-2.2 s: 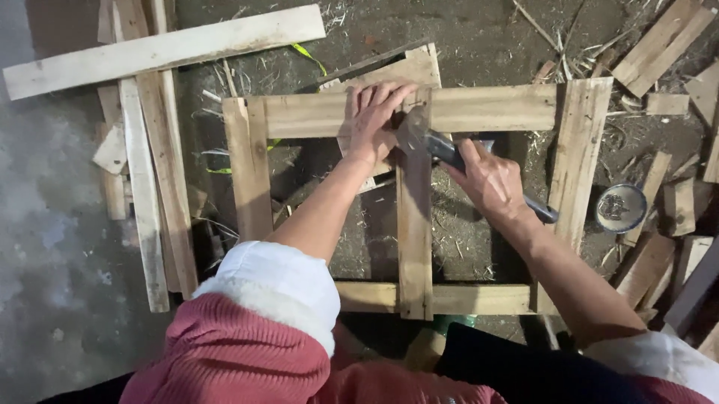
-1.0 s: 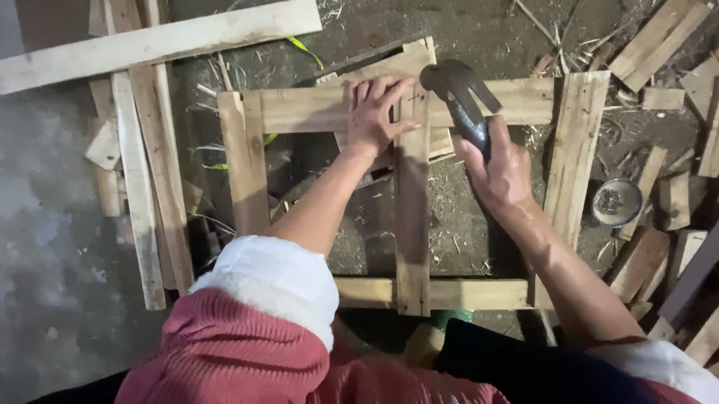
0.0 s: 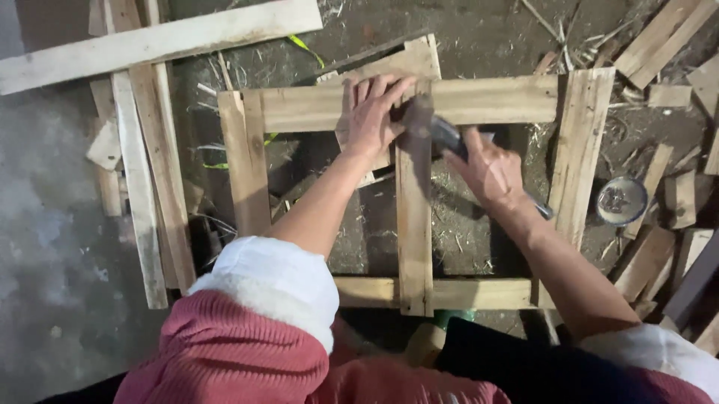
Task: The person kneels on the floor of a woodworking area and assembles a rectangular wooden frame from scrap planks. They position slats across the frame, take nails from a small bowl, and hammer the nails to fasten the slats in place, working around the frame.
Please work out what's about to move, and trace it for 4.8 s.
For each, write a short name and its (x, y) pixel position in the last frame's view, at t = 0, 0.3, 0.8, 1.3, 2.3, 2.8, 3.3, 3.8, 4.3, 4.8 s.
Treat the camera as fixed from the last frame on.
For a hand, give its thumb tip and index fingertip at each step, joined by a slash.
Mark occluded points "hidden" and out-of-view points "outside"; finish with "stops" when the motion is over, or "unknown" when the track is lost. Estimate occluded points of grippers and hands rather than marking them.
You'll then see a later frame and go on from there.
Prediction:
claw hammer with dark handle: (461, 146) (453, 145) (454, 135) (455, 163) (461, 134) (461, 133) (461, 132) (462, 133) (477, 163) (479, 255)
left hand: (417, 119)/(416, 78) (407, 123)/(414, 78) (414, 117)/(414, 79) (428, 124)/(414, 77) (404, 120)/(412, 79) (412, 129)/(413, 84) (402, 129)/(408, 88) (409, 132)/(412, 84) (425, 135)/(417, 84) (407, 136)/(413, 90)
right hand: (451, 155)/(469, 142) (447, 155)/(463, 144) (446, 145)/(468, 139) (450, 160)/(468, 148) (453, 143)/(469, 135) (454, 143)/(471, 136) (454, 141)/(466, 136) (458, 145)/(470, 141) (466, 172)/(476, 162) (480, 246)/(471, 258)

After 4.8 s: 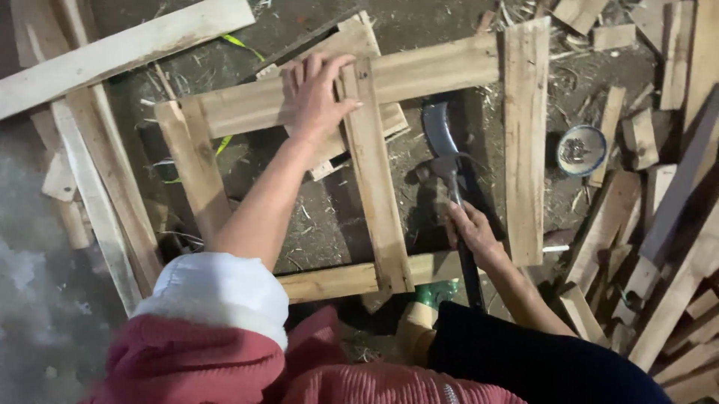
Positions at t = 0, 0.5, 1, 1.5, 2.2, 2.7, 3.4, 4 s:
claw hammer with dark handle: (457, 213) (491, 231) stops
small metal nail: hidden hidden hidden hidden hidden (593, 157) (517, 169) (429, 183)
left hand: (359, 108)/(351, 59) (366, 168)/(343, 153) (372, 218)/(368, 221) (371, 219)/(367, 223) (373, 220)/(368, 222) (371, 220)/(367, 221) (374, 221)/(369, 223) (429, 195)/(426, 181)
right hand: (453, 205)/(447, 218) (512, 214)/(512, 200) (587, 160)/(593, 150) (605, 154)/(610, 148) (608, 153)/(612, 152) (599, 160)/(604, 157) (585, 158)/(587, 154) (436, 184)/(440, 173)

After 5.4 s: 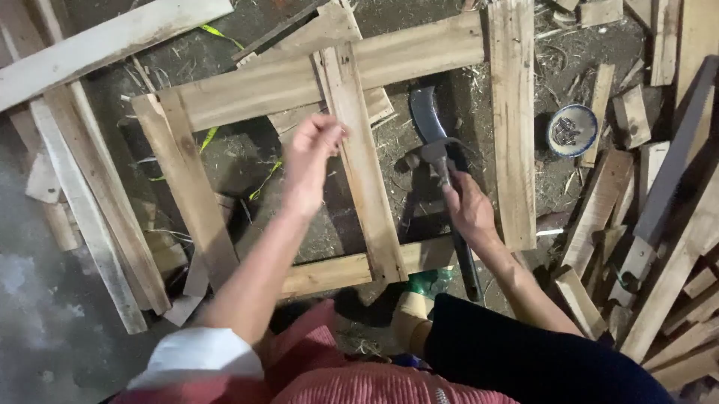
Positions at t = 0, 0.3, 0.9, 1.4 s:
claw hammer with dark handle: (453, 202) (454, 202) (458, 197) (430, 144)
small metal nail: (340, 130) (322, 73) (333, 66) (333, 68)
left hand: (342, 122)/(345, 126) (319, 77)/(316, 73) (333, 68)/(333, 66) (335, 69)/(333, 69)
right hand: (444, 186)/(453, 176) (442, 196)/(444, 199) (444, 196)/(445, 189) (411, 148)/(415, 123)

